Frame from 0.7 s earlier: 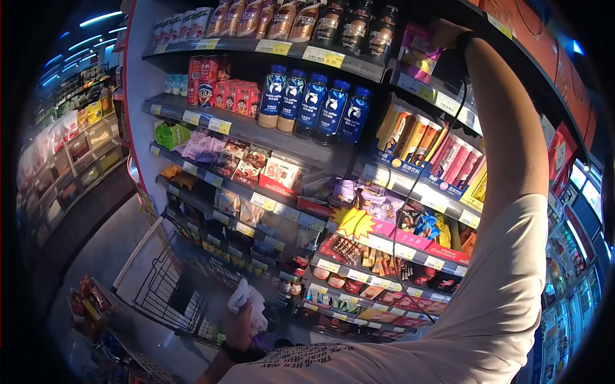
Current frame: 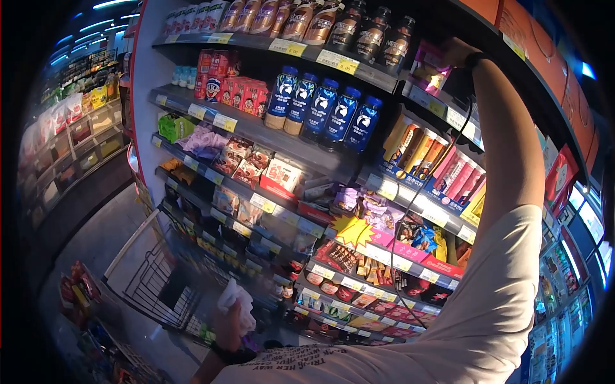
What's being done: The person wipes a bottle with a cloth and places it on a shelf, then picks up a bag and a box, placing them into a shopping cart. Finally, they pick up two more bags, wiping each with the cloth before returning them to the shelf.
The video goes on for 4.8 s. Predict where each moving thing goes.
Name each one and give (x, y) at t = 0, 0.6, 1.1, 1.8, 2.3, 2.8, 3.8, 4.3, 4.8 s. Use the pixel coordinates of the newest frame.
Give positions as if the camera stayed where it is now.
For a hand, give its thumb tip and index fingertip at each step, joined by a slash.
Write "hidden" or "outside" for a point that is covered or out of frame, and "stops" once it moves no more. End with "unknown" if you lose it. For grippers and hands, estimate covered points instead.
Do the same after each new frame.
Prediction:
white cloth: (237, 302) (237, 303) (243, 302) (283, 306) (228, 312) (161, 323) (181, 355) (208, 283) (269, 289)
magenta snack pouch: hidden hidden hidden hidden hidden (226, 335) (249, 343) (231, 290) (286, 297)
left hand: (239, 302)/(235, 291) (240, 302)/(235, 292) (244, 301)/(238, 286) (287, 305)/(280, 290) (230, 314)/(226, 308) (160, 319)/(157, 316) (183, 356)/(176, 353) (212, 284)/(207, 289) (280, 296)/(280, 284)
right hand: (442, 66)/(441, 54) (444, 64)/(442, 56) (458, 44)/(462, 36) (541, 200)/(543, 174) (320, 294)/(320, 292) (258, 323)/(263, 322) (255, 351)/(256, 344) (241, 294)/(248, 298) (274, 284)/(271, 284)

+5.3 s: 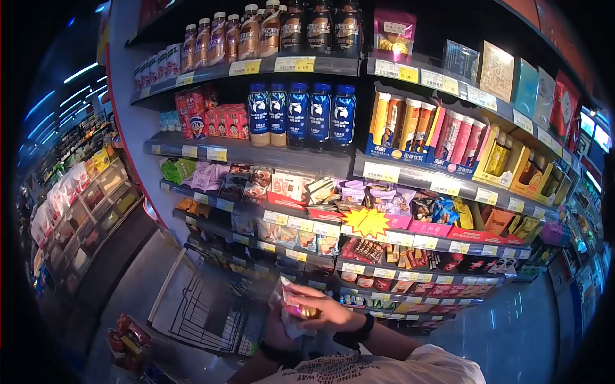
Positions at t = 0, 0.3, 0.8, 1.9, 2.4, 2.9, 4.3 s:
white cloth: (285, 309) (298, 299) (307, 294) (285, 322) (292, 329) (268, 310) (292, 324)
magenta snack pouch: (299, 305) (309, 286) (335, 296) (267, 288) (270, 298) (277, 309) (425, 46)
left hand: (288, 306)/(296, 294) (306, 298)/(315, 289) (305, 296)/(316, 289) (267, 300)/(276, 287) (277, 307)/(278, 297) (293, 316)/(281, 298) (279, 317)/(290, 310)
right hand: (300, 321)/(292, 298) (306, 301)/(311, 281) (328, 317)/(334, 290) (289, 289)/(277, 275) (280, 312)/(279, 290) (283, 329)/(282, 294) (432, 42)/(430, 41)

